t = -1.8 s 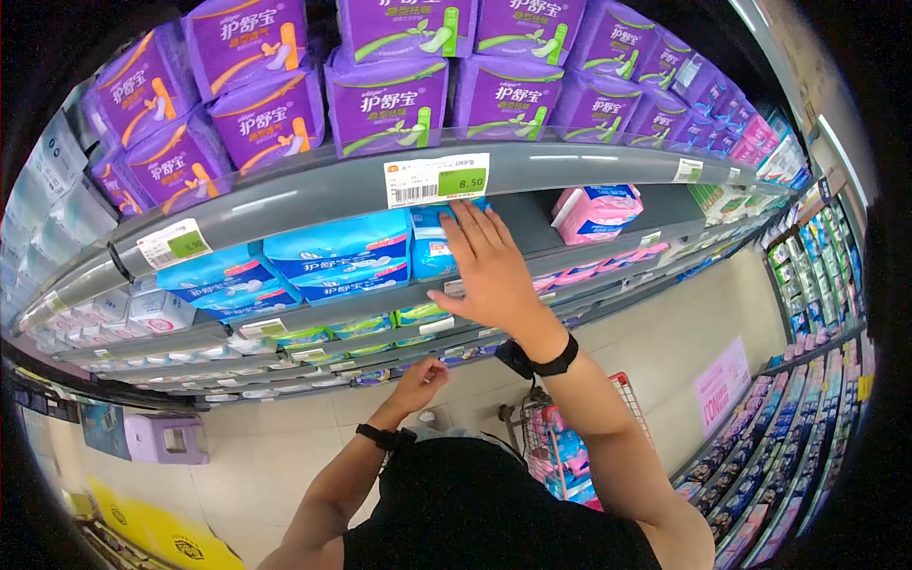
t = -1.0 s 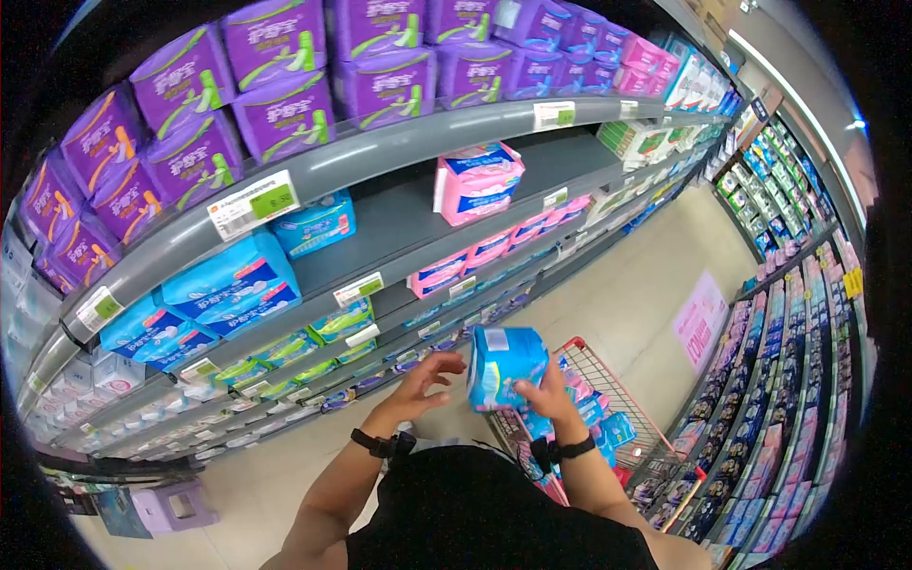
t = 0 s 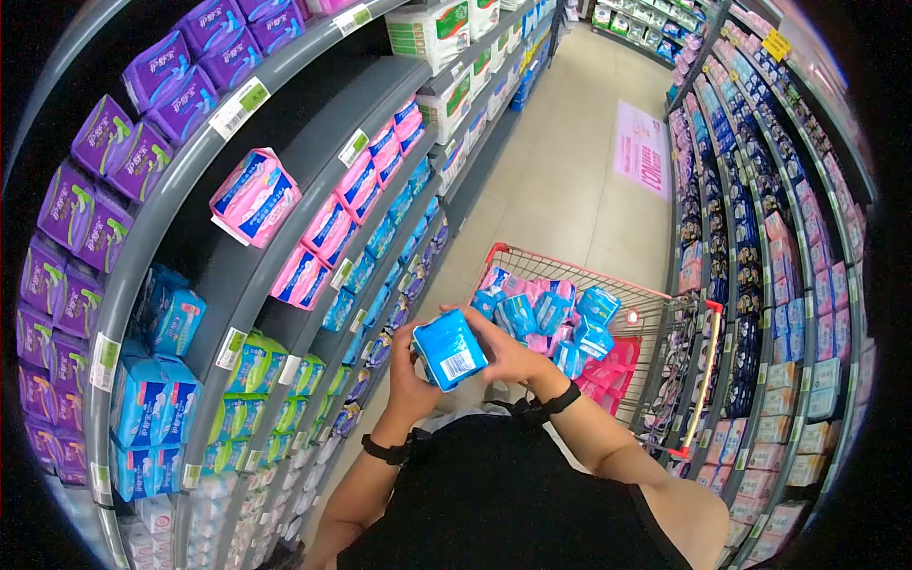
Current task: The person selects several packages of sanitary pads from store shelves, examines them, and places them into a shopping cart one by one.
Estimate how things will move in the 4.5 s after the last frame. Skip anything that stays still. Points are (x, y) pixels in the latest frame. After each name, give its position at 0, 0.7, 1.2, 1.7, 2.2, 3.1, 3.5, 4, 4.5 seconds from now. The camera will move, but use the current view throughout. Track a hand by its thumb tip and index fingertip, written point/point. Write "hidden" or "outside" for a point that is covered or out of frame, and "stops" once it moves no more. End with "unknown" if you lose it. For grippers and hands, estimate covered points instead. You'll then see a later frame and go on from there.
small blue sanitary pad pack: (450, 349) (436, 361) (435, 355) (438, 352) (450, 330) (445, 340) (436, 347) (450, 356) (509, 302)
left hand: (462, 373)/(423, 327) (433, 375)/(402, 319) (422, 350)/(404, 322) (420, 348)/(410, 321) (401, 339)/(398, 322) (406, 335)/(408, 327) (401, 339)/(408, 329) (418, 348)/(419, 339) (442, 358)/(444, 344)
right hand: (466, 371)/(449, 306) (447, 356)/(432, 313) (436, 356)/(435, 311) (446, 344)/(443, 306) (462, 316)/(455, 305) (457, 323)/(456, 307) (466, 330)/(455, 307) (463, 340)/(442, 330) (518, 303)/(495, 308)

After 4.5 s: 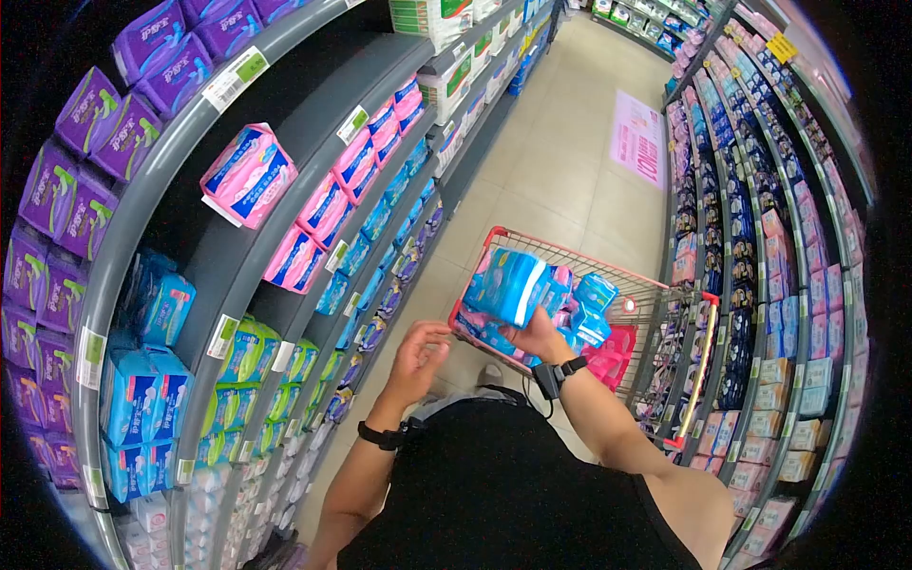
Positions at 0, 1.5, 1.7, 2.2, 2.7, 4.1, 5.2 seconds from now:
small blue sanitary pad pack: (509, 286) (505, 258) stops
small blue sanitary pad pack: (165, 308) (157, 308) (160, 288) (194, 270) (382, 352) (425, 344) (421, 366)
left hand: (445, 345)/(448, 330) (181, 289)/(158, 276) (179, 293)/(151, 287) (213, 288)/(169, 268) (371, 378)/(332, 324) (378, 363)/(360, 329) (402, 367)/(378, 331)
right hand: (520, 288)/(497, 293) (504, 346)/(505, 350) (505, 344)/(505, 349) (510, 347)/(508, 351) (480, 325)/(477, 323) (454, 336)/(439, 315) (430, 360)/(420, 323)

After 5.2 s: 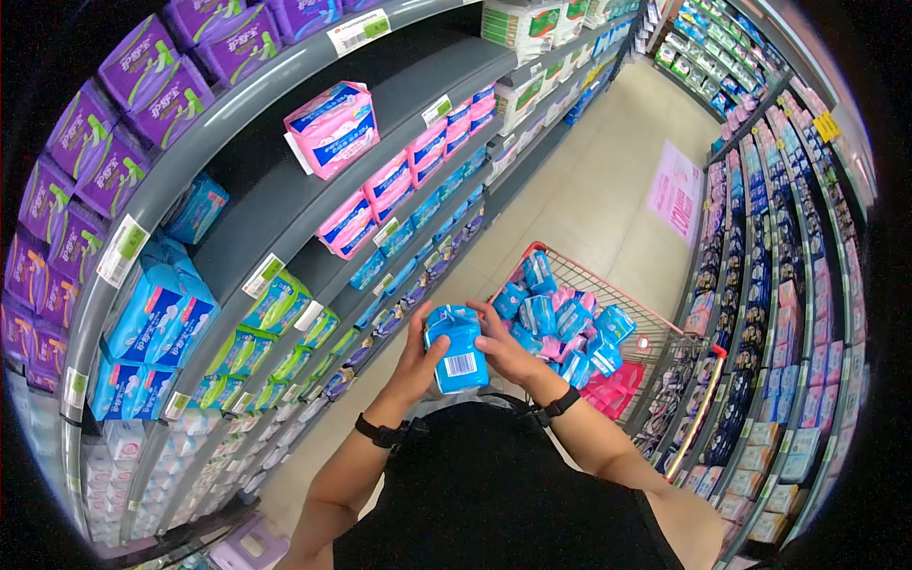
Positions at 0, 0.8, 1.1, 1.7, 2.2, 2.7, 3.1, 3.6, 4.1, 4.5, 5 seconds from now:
small blue sanitary pad pack: (456, 348) (484, 352) (494, 349) (506, 331) (532, 330) (604, 313) (585, 292) stops
small blue sanitary pad pack: (195, 209) (195, 209) (195, 209) (195, 209) (195, 209) (195, 209) (195, 209) (195, 209) (195, 209) (215, 194) (301, 205)
left hand: (449, 339)/(428, 303) (487, 358)/(467, 312) (498, 354)/(476, 311) (477, 317)/(466, 299) (508, 319)/(500, 313) (547, 353)/(546, 323) (531, 365)/(530, 338) (481, 344)/(476, 320) (244, 182)/(202, 173) (233, 197)/(195, 159) (317, 234)/(268, 183)
right hand: (475, 339)/(466, 306) (495, 345)/(491, 307) (505, 340)/(501, 304) (535, 320)/(514, 312) (570, 319)/(541, 305) (621, 306)/(618, 303) (575, 319)/(589, 309) (570, 318)/(582, 307) (562, 324)/(581, 310) (568, 340)/(593, 326) (562, 339)/(570, 332)

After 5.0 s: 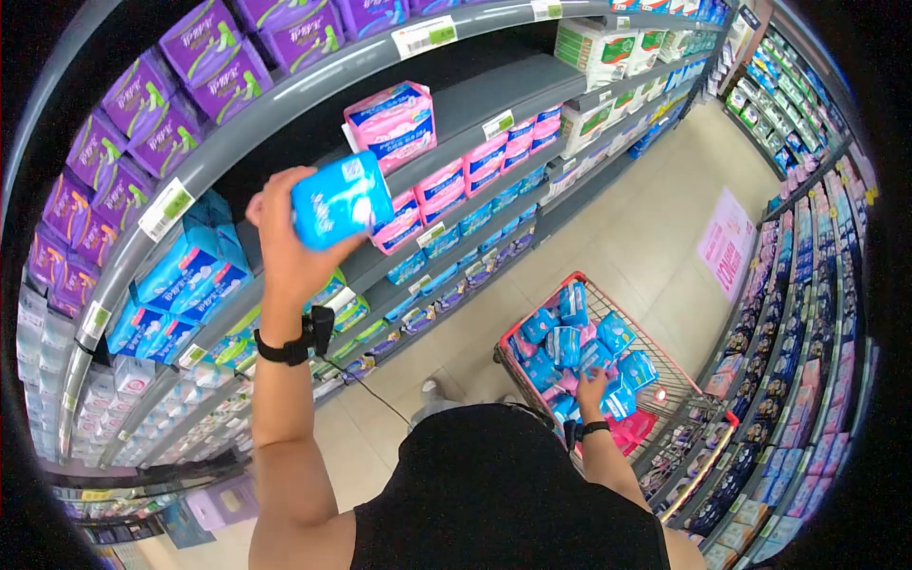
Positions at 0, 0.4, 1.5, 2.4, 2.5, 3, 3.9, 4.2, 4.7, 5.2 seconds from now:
small blue sanitary pad pack: (342, 201) (463, 315) (493, 343) (499, 370) (503, 366) (502, 371) (498, 368) (499, 358) (516, 358) (539, 359)
left hand: (355, 230)/(314, 175) (466, 345)/(449, 313) (466, 340)/(464, 308) (496, 369)/(482, 328) (494, 365)/(481, 323) (500, 376)/(487, 329) (494, 360)/(484, 326) (468, 323)/(500, 335) (487, 331)/(498, 333) (512, 346)/(517, 337)
right hand: (582, 374)/(591, 369) (541, 344)/(505, 309) (483, 387)/(510, 304) (511, 370)/(509, 328) (510, 368)/(517, 324) (508, 374)/(517, 329) (510, 363)/(508, 334) (516, 363)/(525, 331) (547, 344)/(531, 335) (551, 357)/(551, 342)

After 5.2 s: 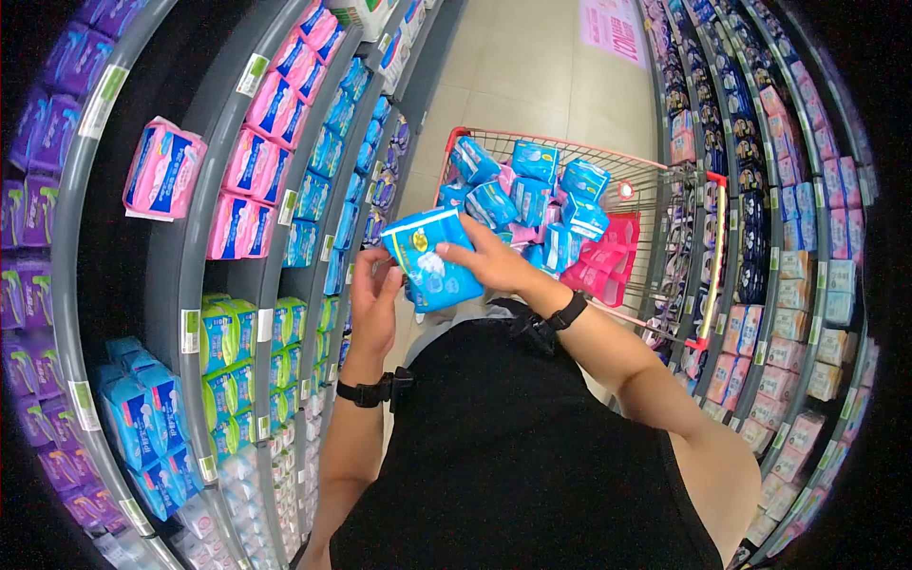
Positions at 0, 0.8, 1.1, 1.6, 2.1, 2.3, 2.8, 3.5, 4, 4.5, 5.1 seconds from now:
small blue sanitary pad pack: (433, 258) (571, 232) (594, 231) (569, 263) hidden hidden hidden hidden hidden hidden hidden
long blue sanitary pad pack: (130, 422) (130, 422) (130, 422) (130, 422) (130, 422) (130, 422) (133, 425) (143, 416) (357, 457) (347, 489) (356, 481)
left hand: (392, 266)/(395, 252) (548, 249)/(545, 232) (558, 256)/(555, 247) (542, 321)/(539, 310) (406, 445)/(400, 435) (382, 478)/(375, 470) (366, 515)/(364, 511) (375, 514)/(368, 507) (372, 512)/(347, 500) (354, 519)/(319, 509) (372, 515)/(326, 514)
right hand: (438, 251)/(438, 229) (570, 232)/(582, 191) (593, 232)/(603, 196) (561, 242)/(577, 211) (420, 388)/(409, 363) (340, 433)/(313, 413) (162, 460)/(119, 461) (162, 448)/(125, 459) (366, 484)/(349, 459) (348, 489)/(352, 476) (353, 482)/(344, 480)

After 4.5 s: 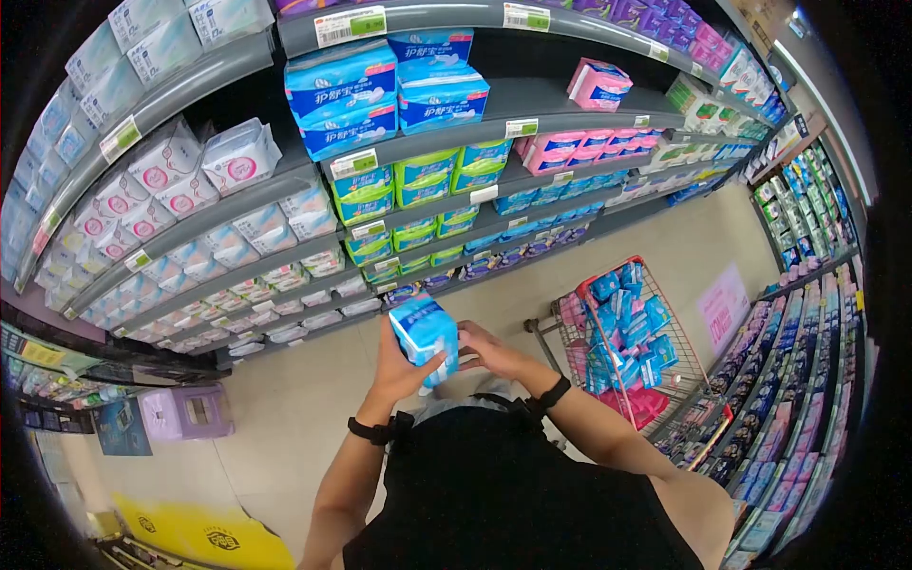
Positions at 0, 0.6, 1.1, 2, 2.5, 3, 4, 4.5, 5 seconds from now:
long blue sanitary pad pack: (425, 338) (462, 336) (467, 333) (479, 345) (498, 345) (558, 322) (653, 306) (679, 351) (671, 349)
left hand: (448, 354)/(417, 313) (458, 371)/(422, 323) (460, 359)/(433, 316) (473, 357)/(439, 315) (488, 354)/(468, 323) (552, 328)/(534, 304) (651, 288)/(642, 280) (681, 335)/(676, 326) (621, 332)/(624, 328)
right hand: (460, 331)/(446, 332) (500, 323)/(453, 325) (489, 324)/(482, 295) (501, 337)/(497, 312) (522, 334)/(516, 318) (579, 312)/(569, 303) (668, 308)/(660, 308) (701, 374)/(690, 359) (664, 335)/(652, 327)

